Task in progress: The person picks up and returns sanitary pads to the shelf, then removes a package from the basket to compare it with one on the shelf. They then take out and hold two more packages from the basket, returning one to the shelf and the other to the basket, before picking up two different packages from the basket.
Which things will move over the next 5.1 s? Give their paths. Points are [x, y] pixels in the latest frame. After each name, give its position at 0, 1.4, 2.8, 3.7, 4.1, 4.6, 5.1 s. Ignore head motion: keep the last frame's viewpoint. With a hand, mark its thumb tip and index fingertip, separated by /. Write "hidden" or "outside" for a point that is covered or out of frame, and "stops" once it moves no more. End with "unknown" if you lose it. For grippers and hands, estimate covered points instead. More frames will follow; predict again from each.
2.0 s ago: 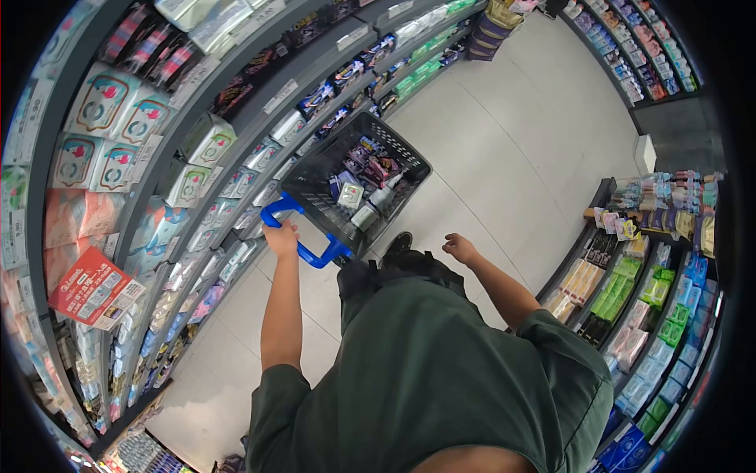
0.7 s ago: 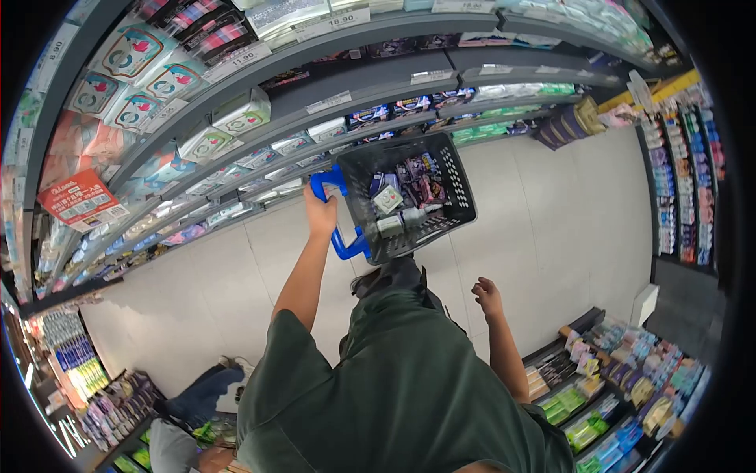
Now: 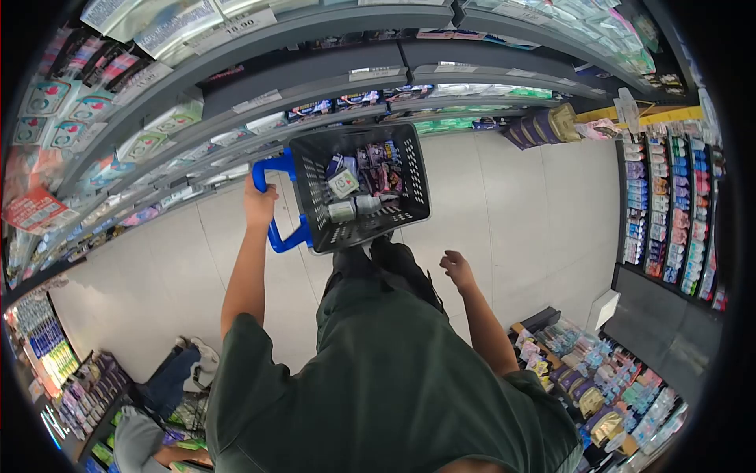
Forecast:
white and green sanitary pad pack: [343, 183] [343, 183] [340, 195] [354, 207] [345, 218] stops
left hand: [271, 187]/[259, 173] [365, 241]/[357, 226] [358, 225]/[351, 214] [349, 219]/[325, 211] [350, 227]/[325, 218] stops
right hand: [442, 261]/[446, 253] [365, 201]/[369, 186] [344, 197]/[348, 179] [365, 204]/[355, 194] [360, 212]/[344, 207] [351, 224]/[340, 209] [351, 214]/[339, 197]

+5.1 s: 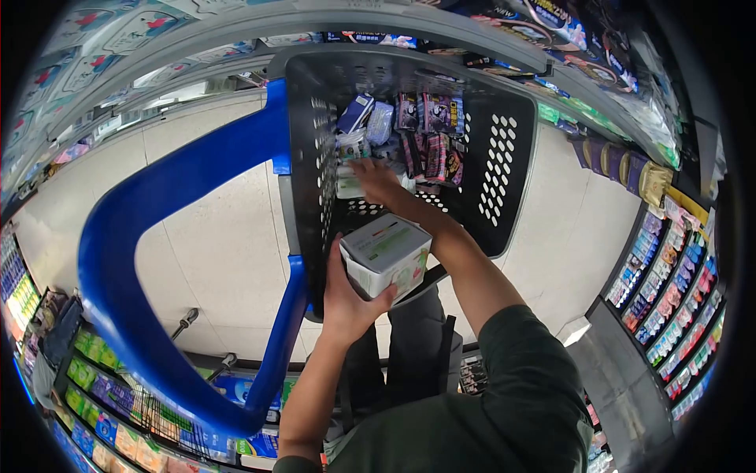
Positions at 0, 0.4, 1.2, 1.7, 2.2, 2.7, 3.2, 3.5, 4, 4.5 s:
white and green sanitary pad pack: [386, 257] [414, 337] outside outside [142, 446] [140, 438] [133, 422] [125, 412] [98, 377] hidden
white and green sanitary pad pack: [357, 182] [439, 199] [631, 420] hidden hidden hidden hidden hidden hidden hidden
left hand: [393, 292]/[337, 239] [414, 371]/[350, 309] outside outside/[119, 463] outside/[75, 391] outside/[70, 379] [156, 465]/[59, 362] [149, 464]/[59, 352] [110, 439]/[46, 328] unknown
right hand: [367, 196]/[353, 164] [457, 221]/[462, 167] [624, 463]/[679, 338] unknown

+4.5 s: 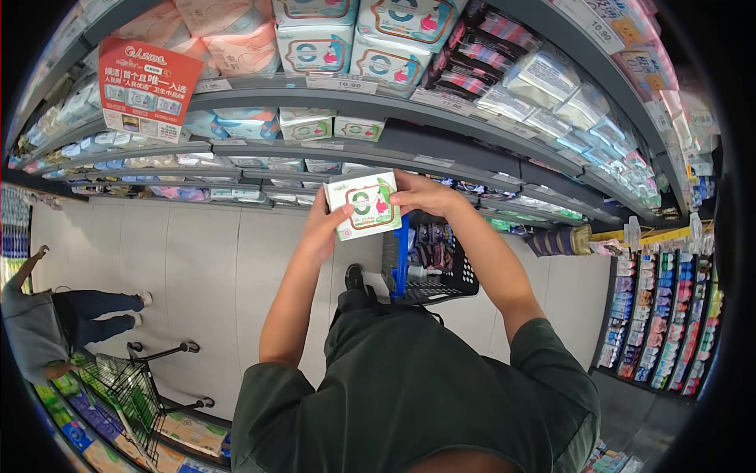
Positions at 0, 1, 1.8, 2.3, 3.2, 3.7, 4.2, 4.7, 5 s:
white and green sanitary pad pack: [363, 205] [375, 120] [358, 124] [356, 126] [354, 127] [361, 129] stops
left hand: [351, 207]/[341, 186] [378, 233]/[366, 212] [379, 245]/[369, 226] [381, 250]/[372, 231] [389, 262]/[381, 243] [397, 255]/[384, 235] [405, 238]/[395, 233] [397, 235]/[380, 226] [399, 235]/[384, 225]
right hand: [390, 201]/[377, 178] [380, 114]/[391, 92] [369, 140]/[381, 116] [367, 143]/[382, 116] [360, 142]/[374, 126] [451, 247]/[454, 232] [454, 310]/[456, 301] [466, 307]/[463, 301] [461, 296]/[457, 292]

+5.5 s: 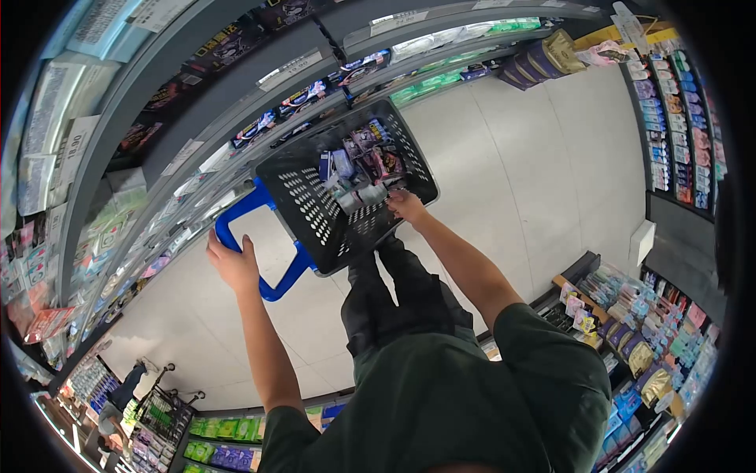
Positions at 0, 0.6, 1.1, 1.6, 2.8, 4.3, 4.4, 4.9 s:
black and pink sanitary pad pack: [387, 163] [387, 163] [387, 163] [386, 162] [342, 206] [210, 307] [208, 312] [209, 302]
black and pink sanitary pad pack: [373, 167] [373, 167] [373, 167] [373, 167] [368, 175] [169, 212] [149, 201] [128, 175]
left hand: [245, 241]/[214, 233] [381, 257]/[367, 239] [373, 215]/[364, 205] [376, 200]/[369, 195] [339, 208]/[338, 205] [207, 316]/[217, 289] [205, 319]/[213, 294] [207, 312]/[217, 288]
right hand: [386, 204]/[388, 197] [394, 184]/[395, 185] [388, 173]/[388, 179] [398, 163]/[397, 167] [371, 184]/[376, 184] [193, 217]/[170, 162] [176, 200]/[142, 154] [149, 172]/[125, 146]

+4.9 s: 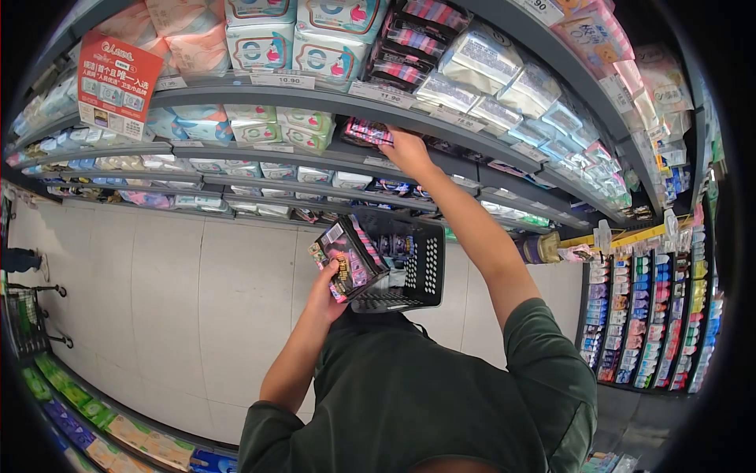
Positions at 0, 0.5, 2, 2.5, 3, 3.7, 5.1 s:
black and pink sanitary pad pack: [350, 257] [351, 255] [398, 225] [427, 180] [429, 147] [420, 153] [412, 151]
left hand: [334, 263]/[347, 255] [338, 260]/[350, 254] [389, 238]/[374, 213] [365, 247]/[348, 222] [360, 247]/[342, 230] [360, 247]/[350, 232] [363, 248]/[355, 237]
right hand: [381, 149]/[385, 120] [368, 141]/[384, 117] [416, 245]/[414, 218] [444, 194]/[443, 185] [435, 154]/[451, 135] [427, 157]/[440, 139] [422, 162]/[437, 145]

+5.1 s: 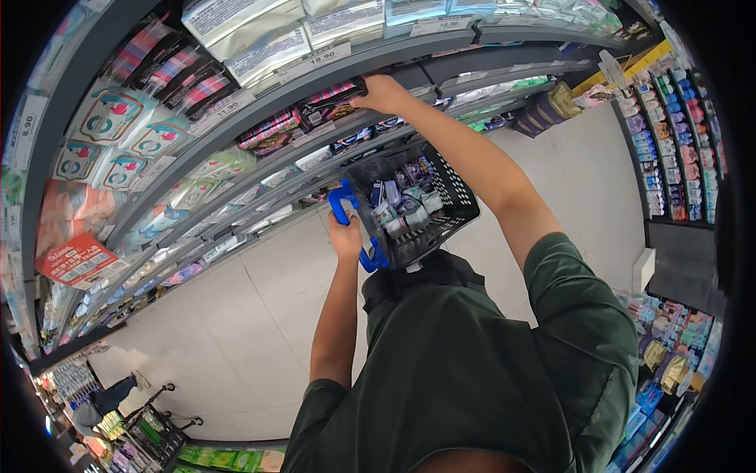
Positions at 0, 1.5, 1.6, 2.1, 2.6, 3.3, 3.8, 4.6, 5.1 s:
black shopping basket with blue handle: [408, 203] [432, 193] [436, 189] [455, 179] [478, 171] [465, 170] hidden hidden [459, 164]
left hand: [352, 218]/[340, 211] [365, 213]/[358, 205] [369, 211]/[359, 204] [384, 208]/[371, 200] [413, 202]/[398, 194] [418, 198]/[399, 191] unknown
right hand: [350, 106]/[357, 77] [448, 248]/[449, 237] [444, 247]/[445, 236] [464, 233]/[462, 230] [477, 214]/[474, 214] [455, 167]/[449, 176] [450, 160]/[443, 166] [451, 157]/[447, 163] [452, 157]/[453, 170]

